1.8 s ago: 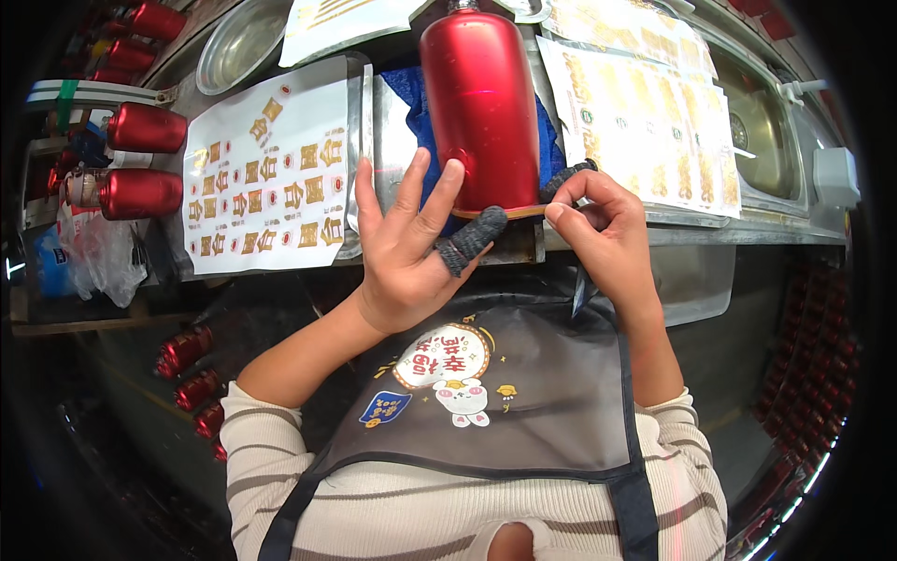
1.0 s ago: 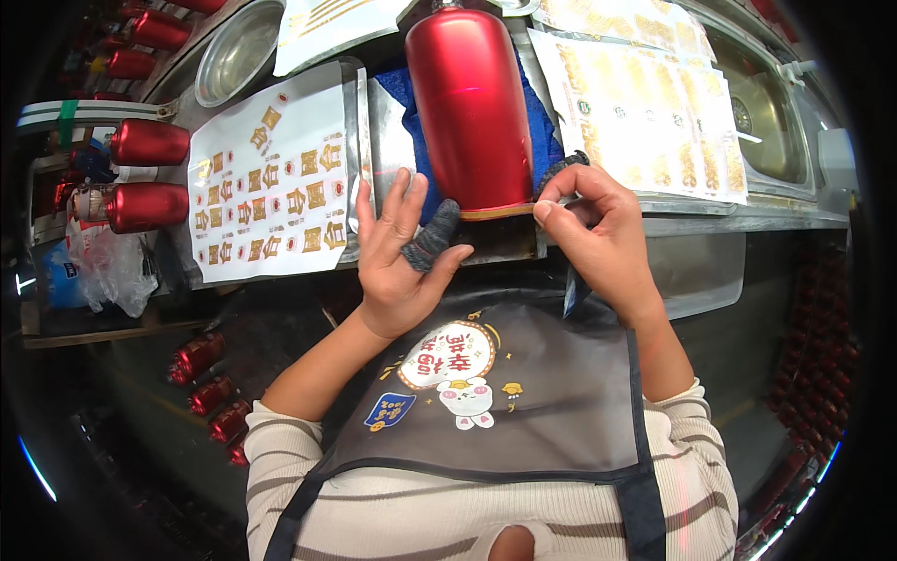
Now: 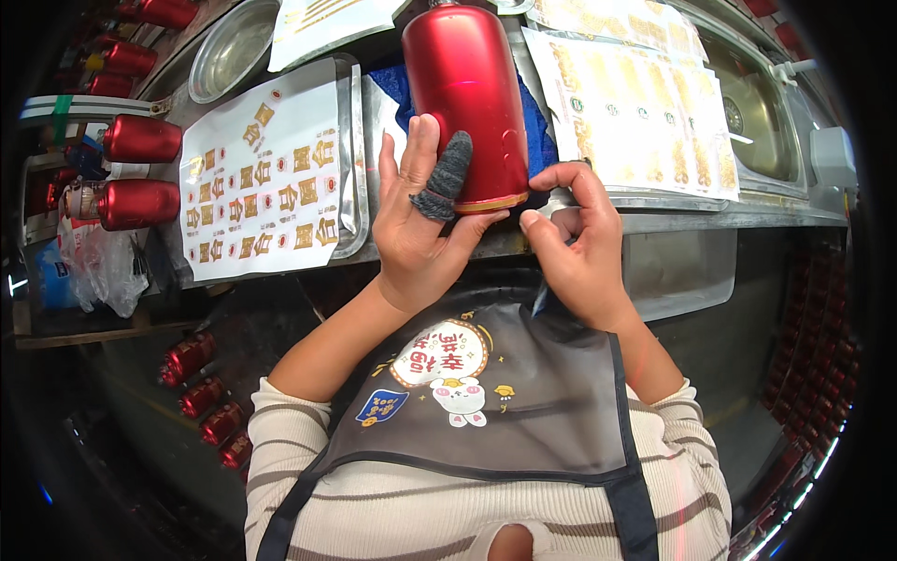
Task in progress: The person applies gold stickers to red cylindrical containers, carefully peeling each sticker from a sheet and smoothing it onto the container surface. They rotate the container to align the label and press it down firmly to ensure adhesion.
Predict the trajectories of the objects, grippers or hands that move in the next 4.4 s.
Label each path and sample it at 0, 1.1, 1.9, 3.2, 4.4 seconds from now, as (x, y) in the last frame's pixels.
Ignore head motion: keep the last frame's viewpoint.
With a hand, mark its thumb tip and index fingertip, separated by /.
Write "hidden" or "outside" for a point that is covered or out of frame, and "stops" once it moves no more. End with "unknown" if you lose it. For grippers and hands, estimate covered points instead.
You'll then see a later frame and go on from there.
red metallic bottle: (468, 107) (453, 108) (436, 107) (470, 104) (446, 139)
thin gold strip sticker: (492, 205) (478, 209) (449, 206) (470, 205) (473, 243)
dark blue squeegee card: (544, 297) (513, 286) (519, 279) hidden (712, 75)
left hand: (490, 212)/(464, 148) (450, 239)/(458, 211) (448, 224)/(474, 197) (469, 212)/(427, 124) (484, 247)/(388, 133)
right hand: (524, 222)/(538, 192) (501, 195)/(519, 159) (516, 198)/(513, 169) (521, 246)/(505, 227) (697, 33)/(696, 46)

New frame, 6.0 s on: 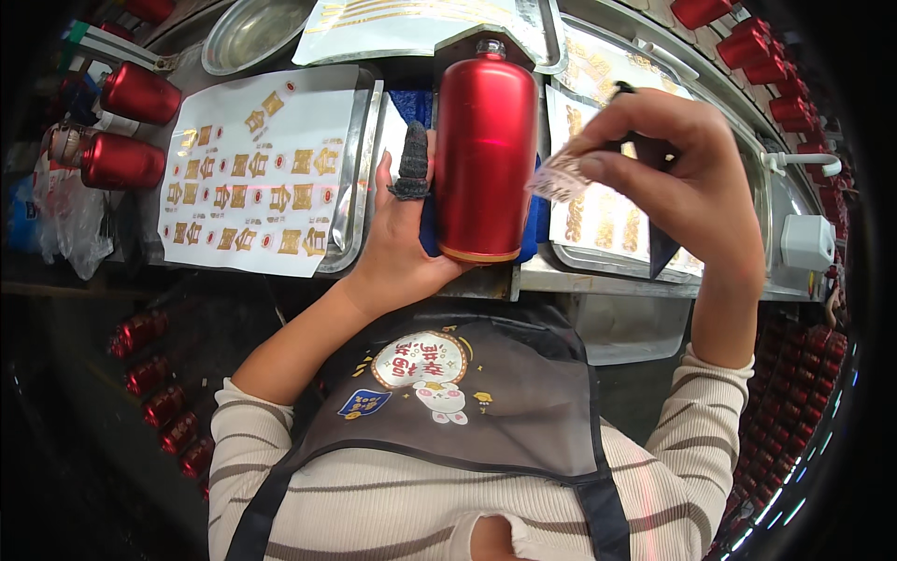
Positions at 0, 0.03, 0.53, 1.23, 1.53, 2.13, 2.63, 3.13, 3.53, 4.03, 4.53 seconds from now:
dark blue squeegee card: (660, 241) (652, 237) (587, 187) (547, 253) (549, 251) (555, 242) (549, 236) (547, 241) (550, 241) (547, 240) (620, 157)
gold square-seal text sticker: (558, 180) (542, 181) (486, 142) (490, 140) stops
left hand: (486, 254)/(460, 155) (486, 255)/(459, 158) (479, 196)/(425, 113) (482, 161)/(460, 123) (474, 151)/(452, 142) (455, 125)/(450, 123) (477, 132)/(443, 133) (479, 140)/(445, 140) (479, 149)/(449, 142) (482, 127)/(455, 122) (484, 172)/(451, 137)
right hand: (592, 162)/(588, 138) (571, 167)/(567, 138) (510, 126)/(498, 104) (499, 168)/(549, 108) (502, 160)/(547, 110) (532, 141)/(547, 103) (509, 129)/(544, 97) (511, 137)/(543, 99) (510, 137)/(546, 99) (512, 132)/(548, 99) (640, 104)/(613, 105)

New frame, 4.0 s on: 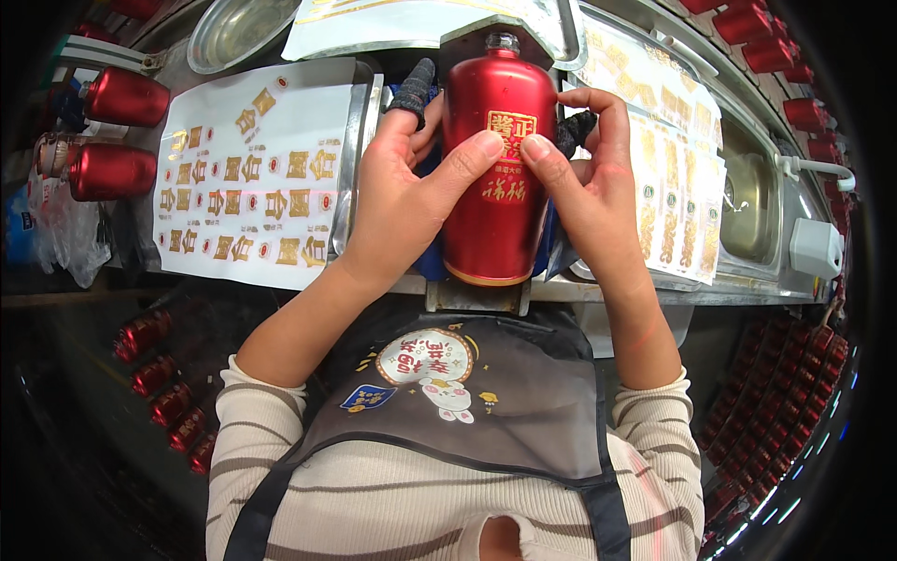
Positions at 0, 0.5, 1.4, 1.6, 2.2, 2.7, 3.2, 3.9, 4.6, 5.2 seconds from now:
dark blue squeegee card: (559, 257) (638, 162) (483, 273) (519, 228) (481, 188) (626, 181) (558, 271) (603, 275) (597, 267) (596, 294)
gold square-seal text sticker: (509, 154) (509, 153) (518, 161) (514, 156) (507, 148) (453, 139) hidden hidden hidden hidden
gold two-character logo sticker: (256, 111) (256, 111) (256, 111) (256, 111) (256, 111) (256, 111) (256, 111) (278, 90) (250, 60) (257, 29)
left hand: (494, 135)/(463, 125) (495, 185)/(458, 140) (440, 166)/(460, 150) (451, 161)/(463, 132) (398, 202)/(387, 119) (518, 289)/(465, 142) (521, 296)/(473, 137) (281, 84)/(270, 74) (236, 40)/(224, 43) (246, 5)/(229, 13)
right hand: (526, 139)/(565, 100) (662, 107)/(633, 105) (495, 268)/(495, 283) (549, 208)/(529, 213) (501, 235)/(491, 224) (644, 156)/(634, 142) (531, 206)/(558, 177) (590, 197)/(593, 182) (587, 185)/(586, 180) (582, 233)/(598, 196)

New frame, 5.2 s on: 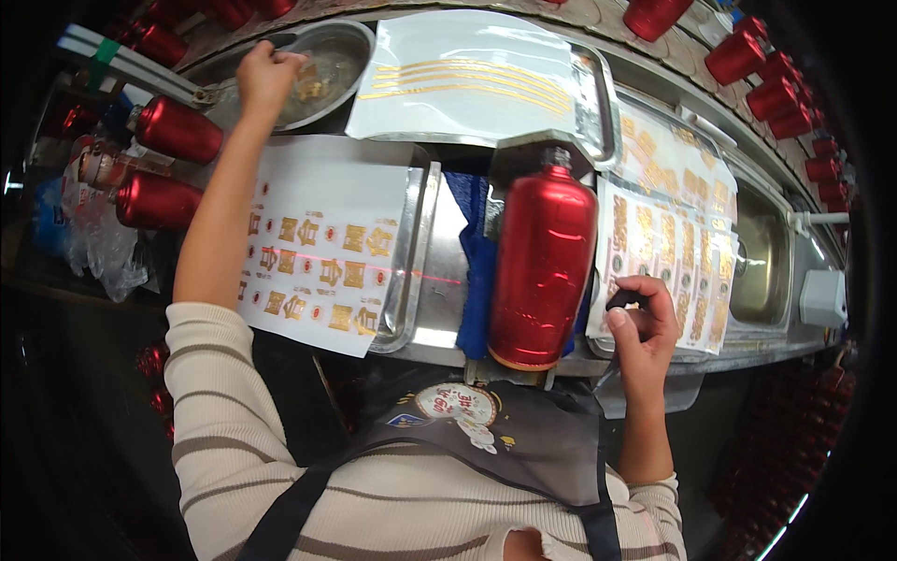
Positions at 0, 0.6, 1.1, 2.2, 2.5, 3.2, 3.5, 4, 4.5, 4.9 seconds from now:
dark blue squeegee card: (611, 370) (590, 363) (570, 357) (567, 355) (567, 355) (571, 343) (569, 343) (567, 345) (572, 350) (567, 344)
gold two-character logo sticker: (308, 84) (516, 320) (544, 256) (544, 259) (545, 257) stops
left hand: (298, 57)/(280, 62) (487, 280)/(491, 186) (551, 200)/(534, 182) (549, 201)/(535, 180) (550, 200)/(539, 177) (537, 289)/(503, 201) (538, 287)/(505, 202) (536, 292)/(496, 198) (544, 296)/(508, 235) (547, 298)/(509, 209)
right hand: (603, 318)/(620, 284) (547, 346)/(581, 268) (555, 289)/(584, 230) (553, 286)/(582, 232) (556, 285)/(585, 230) (547, 285)/(556, 215) (545, 278)/(556, 205) (545, 284)/(559, 206) (562, 278)/(595, 204) (560, 276)/(571, 213)

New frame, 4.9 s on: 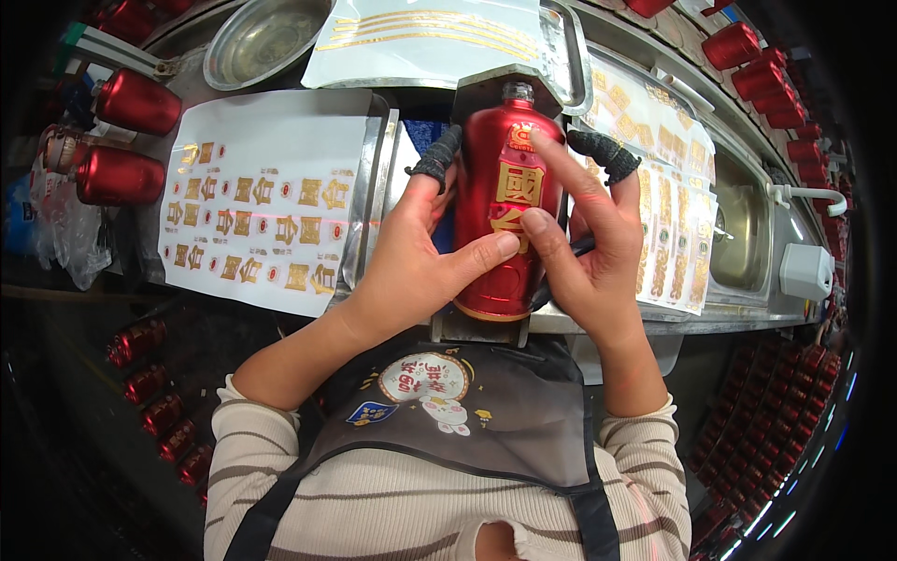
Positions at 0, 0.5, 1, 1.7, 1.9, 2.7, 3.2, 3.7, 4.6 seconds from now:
dark blue squeegee card: (542, 292) (541, 291) (555, 241) (567, 232) (559, 302) (542, 308) (555, 301) (543, 308) (560, 293)
left hand: (517, 241)/(474, 151) (513, 234)/(471, 143) (516, 131)/(488, 115) (525, 123)/(486, 113) (502, 216)/(448, 192) (505, 233)/(447, 202) (495, 209)/(447, 195) (505, 226)/(449, 209) (510, 233)/(459, 204)
right hand: (531, 219)/(541, 149) (527, 207)/(536, 135) (526, 143)/(545, 120) (548, 137)/(561, 104) (549, 210)/(568, 164) (522, 229)/(565, 165) (540, 220)/(566, 163) (518, 226)/(562, 165) (552, 196)/(575, 155)

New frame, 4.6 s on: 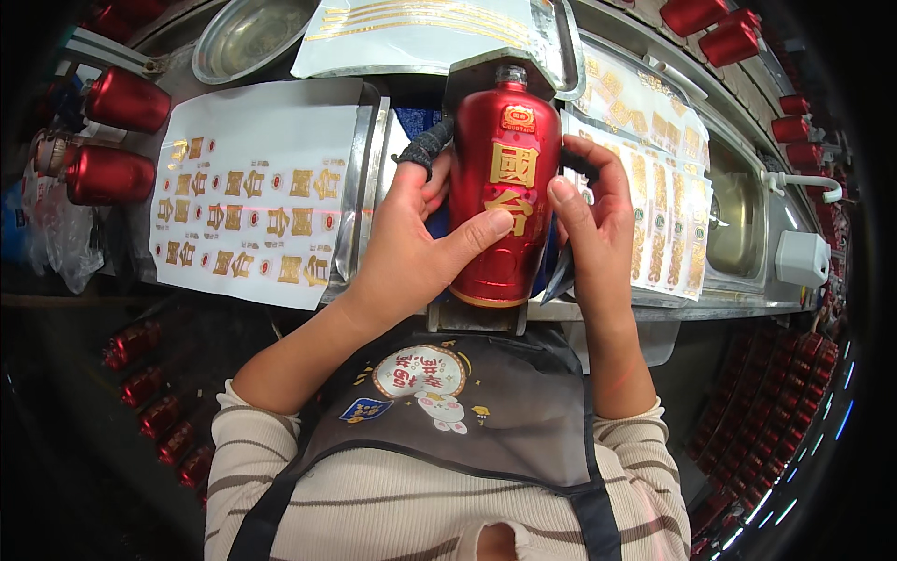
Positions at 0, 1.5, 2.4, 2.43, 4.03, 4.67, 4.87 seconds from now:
dark blue squeegee card: (558, 278) (541, 173) (589, 240) (578, 245) (530, 290) (529, 284) (563, 271)
left hand: (506, 217)/(452, 189) (510, 236)/(462, 152) (499, 216)/(460, 153) (497, 218)/(459, 150) (495, 169)/(460, 153) (501, 178)/(473, 154) (497, 220)/(487, 183)
right hand: (548, 179)/(570, 138) (532, 174)/(538, 129) (586, 221)/(612, 207) (577, 225)/(605, 208) (517, 216)/(557, 185) (516, 206)/(554, 176) (556, 196)/(564, 183)

